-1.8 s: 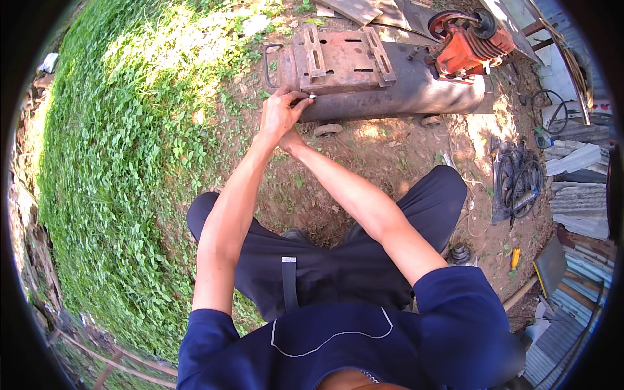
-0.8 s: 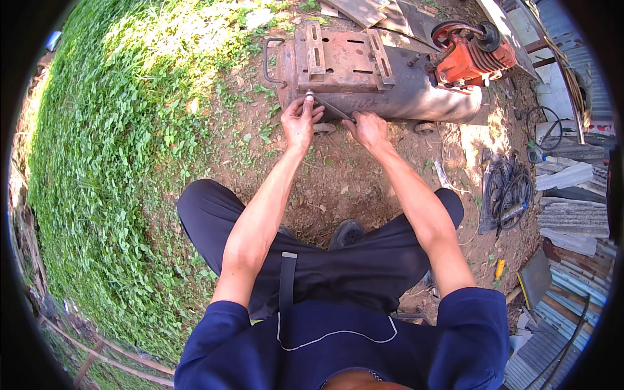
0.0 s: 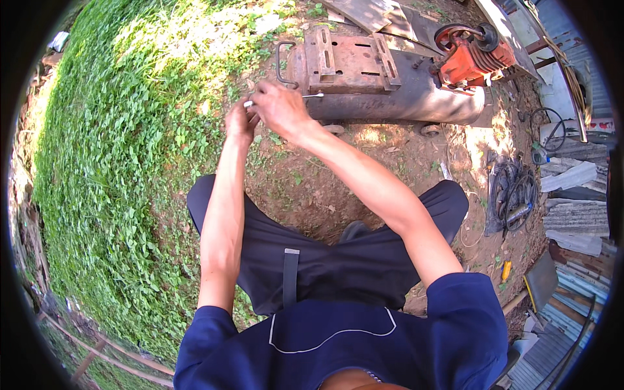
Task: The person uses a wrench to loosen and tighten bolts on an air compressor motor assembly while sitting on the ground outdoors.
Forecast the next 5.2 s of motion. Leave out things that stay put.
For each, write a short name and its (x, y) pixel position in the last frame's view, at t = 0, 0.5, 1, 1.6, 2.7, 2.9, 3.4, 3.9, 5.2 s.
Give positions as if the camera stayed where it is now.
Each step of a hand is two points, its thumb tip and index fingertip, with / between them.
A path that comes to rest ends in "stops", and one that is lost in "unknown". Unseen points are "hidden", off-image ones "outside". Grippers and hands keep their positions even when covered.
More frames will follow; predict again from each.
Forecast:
silver combination wrench: (285, 98) (364, 116) (354, 130) (329, 145) (338, 116) (339, 117) (346, 119) (345, 120) (408, 127)
small rusty bolt: hidden hidden hidden hidden (316, 110) (320, 111) (324, 112) (326, 118) hidden
left hand: (247, 99)/(252, 96) (314, 102)/(314, 101) (346, 107)/(348, 100) (324, 122)/(322, 114) (307, 110)/(312, 103) (313, 113)/(317, 105) (319, 116)/(319, 104) (323, 116)/(321, 117) (313, 94)/(308, 81)
right hand: (261, 107)/(261, 101) (358, 140)/(360, 137) (347, 170)/(339, 162) (335, 186)/(326, 180) (321, 115)/(323, 107) (321, 117)/(322, 107) (328, 118)/(327, 108) (329, 120)/(327, 114) (407, 116)/(400, 113)

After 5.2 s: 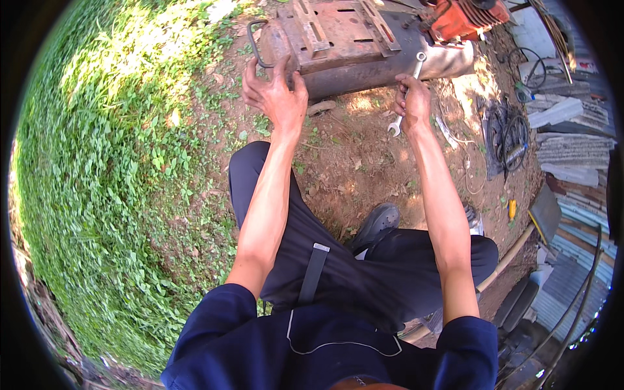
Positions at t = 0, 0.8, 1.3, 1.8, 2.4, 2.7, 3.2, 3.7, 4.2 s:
silver combination wrench: (409, 91) (413, 60) (413, 74) (402, 90) (404, 92) (392, 100) (426, 97) (448, 116) (463, 131)
left hand: (297, 74)/(289, 60) (296, 72)/(296, 67) (300, 74)/(294, 58) (289, 87)/(294, 64) (295, 79)/(292, 68) (296, 87)/(297, 76) (399, 90)/(398, 80) (457, 91)/(457, 81) (448, 77)/(465, 65)
right hand: (406, 79)/(397, 76) (405, 46)/(398, 46) (404, 65)/(395, 63) (395, 81)/(387, 78) (394, 84)/(387, 81) (382, 94)/(374, 92) (418, 89)/(409, 84) (453, 103)/(451, 102) (469, 126)/(467, 123)

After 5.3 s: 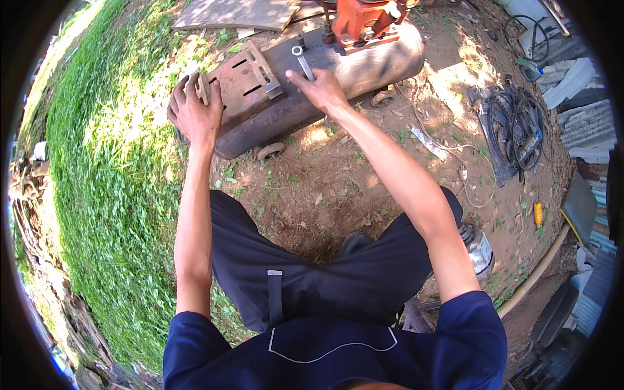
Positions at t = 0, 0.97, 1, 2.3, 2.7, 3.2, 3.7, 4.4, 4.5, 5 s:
silver combination wrench: (313, 83) (282, 72) (286, 72) (314, 104) (314, 100) (290, 98) (291, 99) (312, 110) (314, 126) (121, 209)
left hand: (222, 84)/(200, 77) (198, 99)/(194, 98) (195, 100)/(190, 98) (188, 111)/(186, 108) (204, 125)/(197, 123) (206, 122)/(198, 134) (215, 129)/(205, 130) (215, 159)/(216, 161) (206, 164)/(213, 173) (104, 192)/(124, 194)
right hand: (287, 77)/(300, 89) (266, 85)/(291, 81) (267, 84)/(294, 81) (307, 104)/(305, 102) (305, 95)/(305, 95) (282, 99)/(278, 89) (280, 78)/(279, 99) (293, 101)/(307, 112) (292, 115)/(304, 127) (122, 219)/(134, 230)

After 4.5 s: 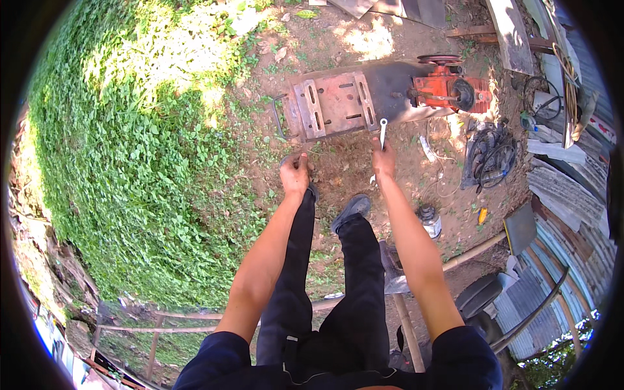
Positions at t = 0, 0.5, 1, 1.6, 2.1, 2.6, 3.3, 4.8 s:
silver combination wrench: (381, 148) (302, 217) (242, 268) (190, 191) hidden hidden hidden outside
left hand: (305, 154)/(303, 157) (292, 211)/(301, 207) (170, 266)/(175, 252) (92, 191)/(109, 178) unknown
right hand: (371, 137)/(372, 141) (307, 225)/(304, 226) (297, 281)/(303, 268) (299, 163)/(300, 173) unknown

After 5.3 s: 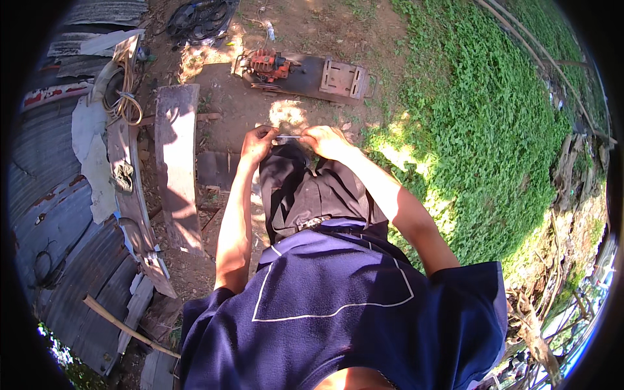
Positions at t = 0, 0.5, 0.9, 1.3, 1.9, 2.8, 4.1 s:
silver combination wrench: (288, 136) (299, 112) (298, 82) stops
left hand: (277, 128)/(277, 135) (288, 106)/(290, 110) (296, 89)/(294, 88) (291, 81)/(286, 78) (289, 78)/(282, 73) (289, 78)/(281, 75) (272, 81)/(272, 75)
right hand: (304, 142)/(306, 137) (307, 115)/(311, 120) (302, 86)/(303, 83) (302, 84)/(302, 79) (299, 86)/(299, 82) (300, 82)/(303, 84) (298, 84)/(306, 89)

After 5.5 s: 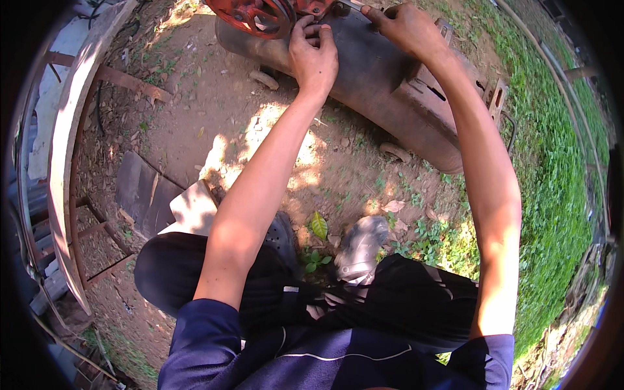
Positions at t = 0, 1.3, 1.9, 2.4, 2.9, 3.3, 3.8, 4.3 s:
silver combination wrench: (359, 9) (347, 28) (345, 37) (343, 36) (340, 54) (336, 56) (322, 61) (311, 54)
left hand: (327, 28)/(310, 19) (324, 38)/(312, 6) (322, 50)/(298, 17) (323, 49)/(309, 13) outside outside outside outside
right hand: (364, 13)/(382, 17) (350, 30)/(367, 40) (345, 42)/(356, 54) (342, 43)/(353, 55) (337, 43)/(331, 66) (338, 48)/(336, 68) (328, 52)/(318, 69) (311, 47)/(298, 63)

